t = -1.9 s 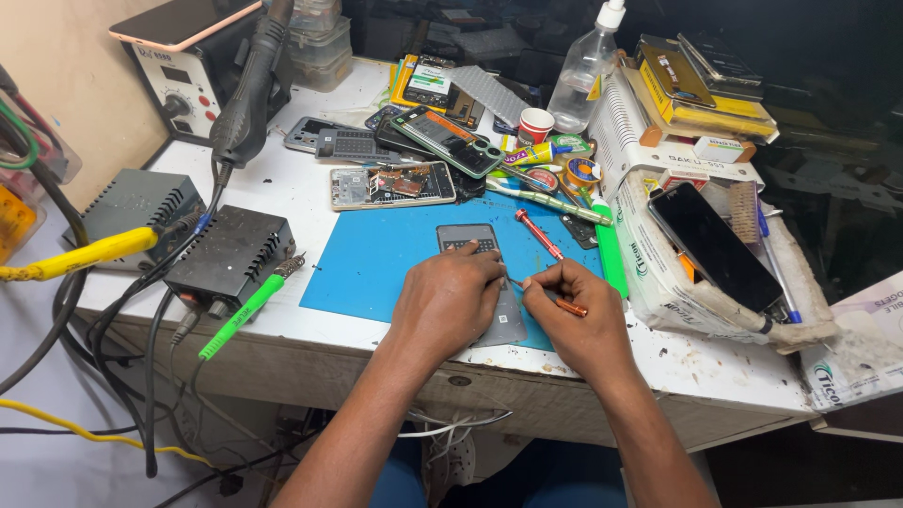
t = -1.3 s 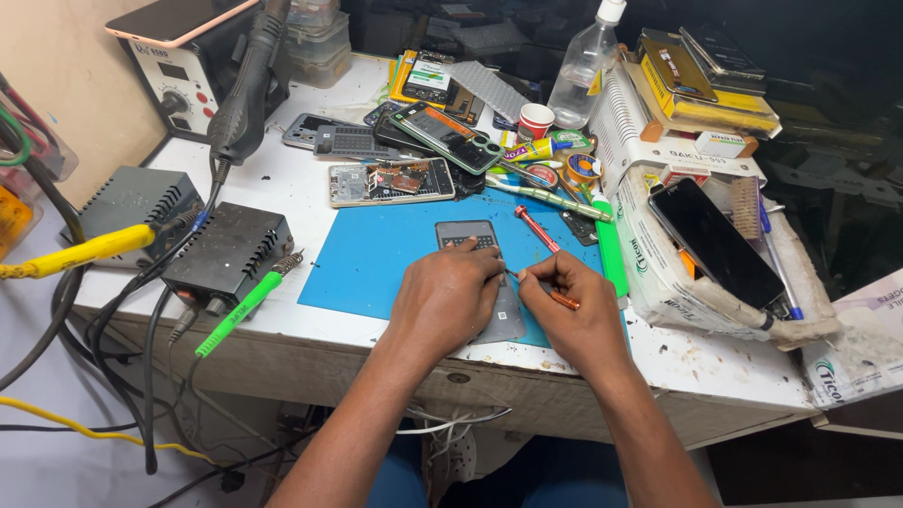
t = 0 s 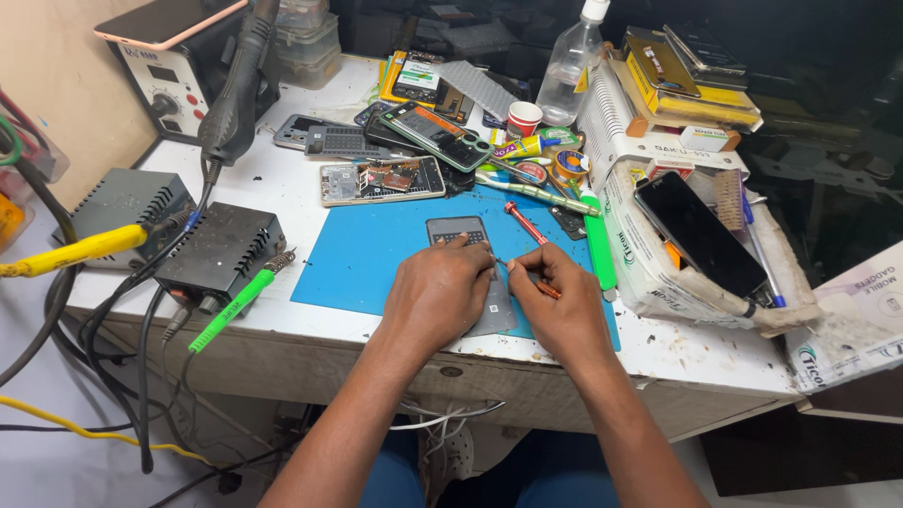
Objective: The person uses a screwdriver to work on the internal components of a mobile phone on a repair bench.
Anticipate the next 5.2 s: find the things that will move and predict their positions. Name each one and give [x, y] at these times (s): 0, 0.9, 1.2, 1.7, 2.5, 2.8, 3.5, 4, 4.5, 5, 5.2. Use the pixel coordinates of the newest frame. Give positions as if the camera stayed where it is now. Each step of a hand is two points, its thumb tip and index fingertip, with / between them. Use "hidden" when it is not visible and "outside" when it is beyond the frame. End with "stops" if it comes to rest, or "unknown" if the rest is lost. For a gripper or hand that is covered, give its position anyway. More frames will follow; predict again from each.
copper-orange precision screwdriver: [536, 282] [516, 277] [526, 247] [589, 247] [550, 276] stops
right hand: [511, 266]/[517, 273] [501, 269]/[502, 256] [507, 275]/[513, 255] [566, 244]/[568, 220] [518, 272]/[522, 268] [518, 269]/[523, 274] [516, 271]/[524, 275] [516, 266]/[523, 273] stops

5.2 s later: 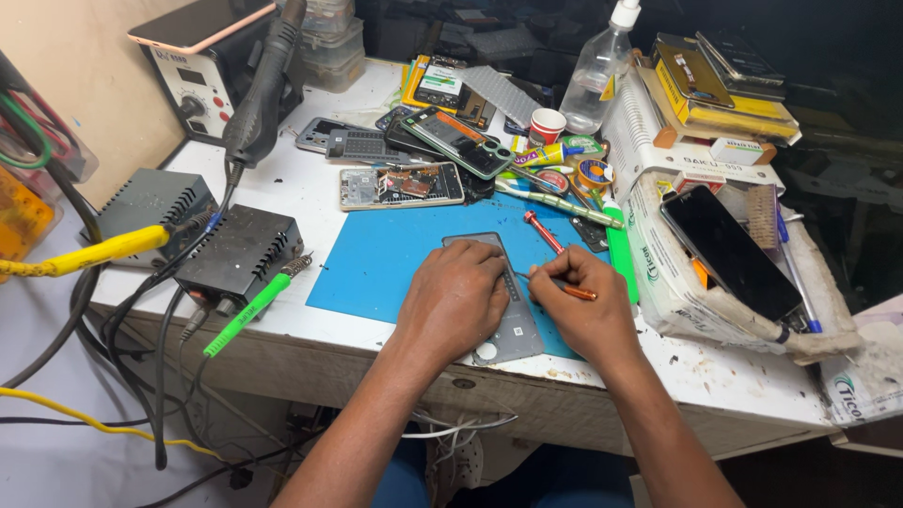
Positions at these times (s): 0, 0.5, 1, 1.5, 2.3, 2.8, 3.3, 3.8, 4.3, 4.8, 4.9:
copper-orange precision screwdriver: [562, 286] [562, 287] [566, 287] [566, 287] [531, 288] [558, 293] [613, 297] [619, 281] [569, 294] [560, 296] [560, 297]
right hand: [533, 274]/[542, 283] [534, 275]/[543, 283] [537, 272]/[544, 282] [537, 276]/[545, 286] [517, 279]/[521, 268] [538, 294]/[540, 274] [582, 287]/[590, 279] [586, 269]/[576, 240] [542, 282]/[542, 287] [537, 285]/[541, 289] [534, 284]/[538, 289]

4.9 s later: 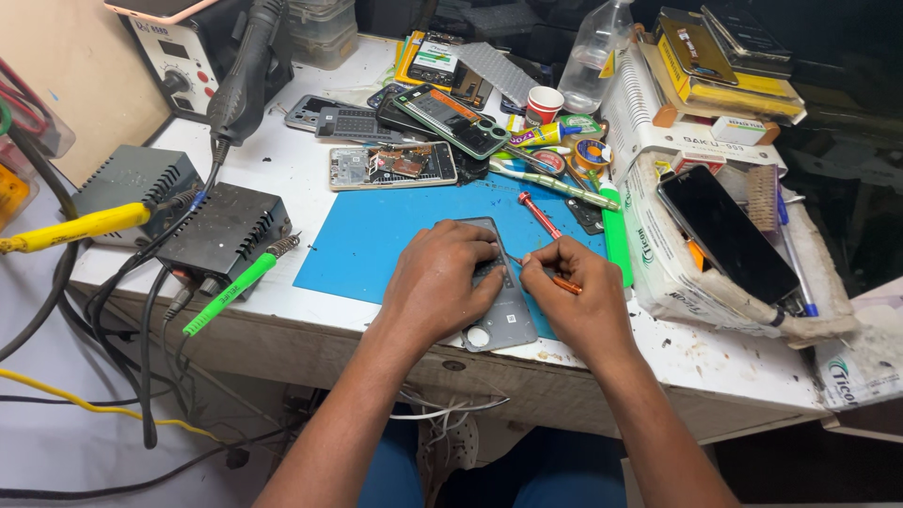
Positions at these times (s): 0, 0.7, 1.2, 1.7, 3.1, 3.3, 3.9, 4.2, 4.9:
copper-orange precision screwdriver: [553, 278] [556, 276] [549, 273] [556, 273] [585, 268] [575, 273] [570, 279] [617, 271] [638, 270]
left hand: [500, 274]/[494, 253] [500, 274]/[494, 258] [500, 274]/[495, 260] [500, 274]/[491, 263] [499, 267]/[495, 238] [508, 266]/[509, 236] [477, 262]/[500, 250] [476, 247]/[485, 243] [536, 265]/[529, 238]
right hand: [527, 264]/[531, 270] [531, 259]/[534, 265] [522, 259]/[526, 267] [530, 255]/[534, 260] [563, 243]/[560, 252] [550, 251]/[547, 261] [546, 258]/[543, 270] [597, 242]/[590, 253] [628, 237]/[623, 249]

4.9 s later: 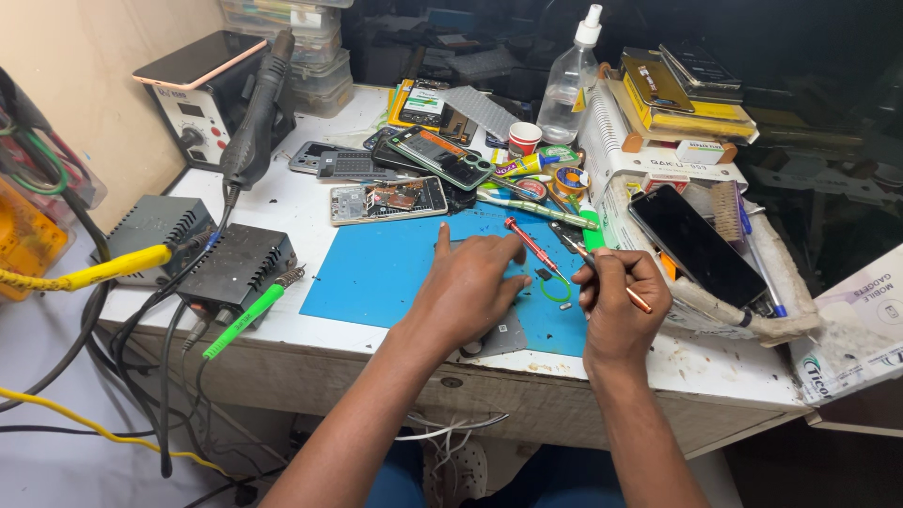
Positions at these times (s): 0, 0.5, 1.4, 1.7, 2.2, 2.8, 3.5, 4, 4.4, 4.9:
copper-orange precision screwdriver: [614, 281] [588, 284] [528, 293] stops
grey phone back panel: [491, 313] [473, 299] [477, 310] stops
left hand: [521, 282]/[514, 258] [471, 292]/[468, 270] [478, 292]/[472, 273] stops
right hand: [602, 251]/[599, 262] [566, 261]/[567, 262] [504, 286]/[509, 283] [506, 288]/[511, 287] [505, 289]/[510, 283] [506, 296]/[510, 283] [505, 291]/[508, 282] stops

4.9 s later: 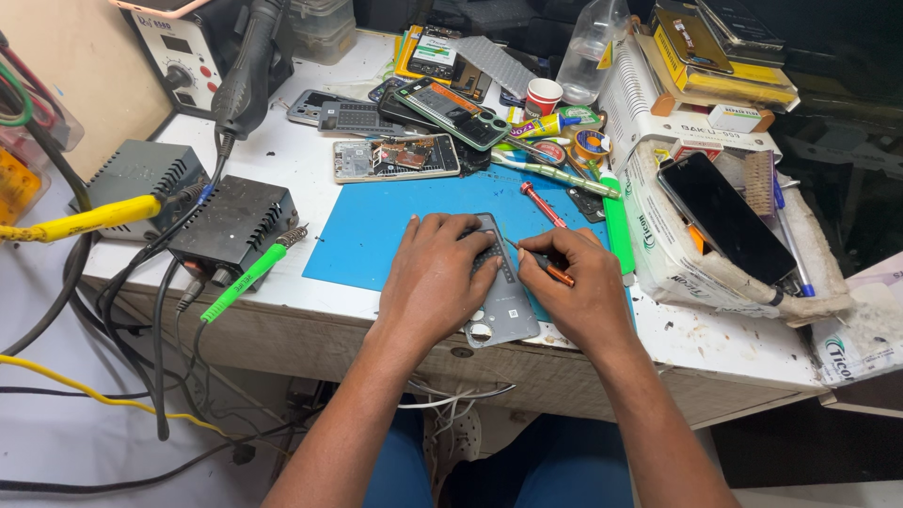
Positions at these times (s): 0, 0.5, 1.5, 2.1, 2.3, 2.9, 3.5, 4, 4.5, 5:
copper-orange precision screwdriver: [546, 267] [544, 271] [540, 270] [401, 319] [398, 317] [539, 252] [556, 252] [561, 243] [557, 247] [562, 240]
grey phone back panel: [494, 281] [495, 281] [493, 280] [366, 343] [355, 338] [477, 286] [498, 280] [501, 280] stops
left hand: [497, 263]/[489, 238] [496, 263]/[488, 239] [495, 263]/[487, 238] [367, 319]/[358, 290] [353, 319]/[345, 295] [476, 257]/[468, 232] [500, 256]/[494, 233] stops
right hand: [519, 260]/[523, 248] [520, 265]/[524, 252] [516, 267]/[521, 250] [386, 323]/[394, 309] [379, 315]/[382, 297] [514, 246]/[515, 240] [530, 248]/[535, 244] [536, 230]/[540, 222] [531, 245]/[534, 241] [535, 229]/[535, 227]

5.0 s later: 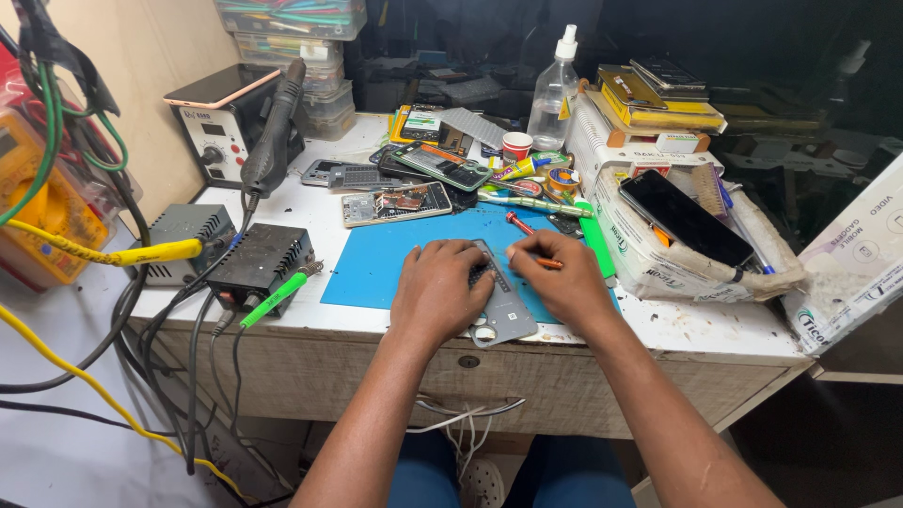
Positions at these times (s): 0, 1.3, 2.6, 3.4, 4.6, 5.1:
left hand: [491, 275]/[482, 259] [493, 275]/[484, 259] [490, 255]/[490, 248] [495, 212]/[491, 215] [476, 205]/[466, 209] [483, 229]/[466, 223]
right hand: [513, 252]/[514, 253] [513, 259]/[516, 258] [508, 260]/[513, 260] [506, 262]/[512, 261] [515, 248]/[517, 245] [518, 231]/[521, 250]

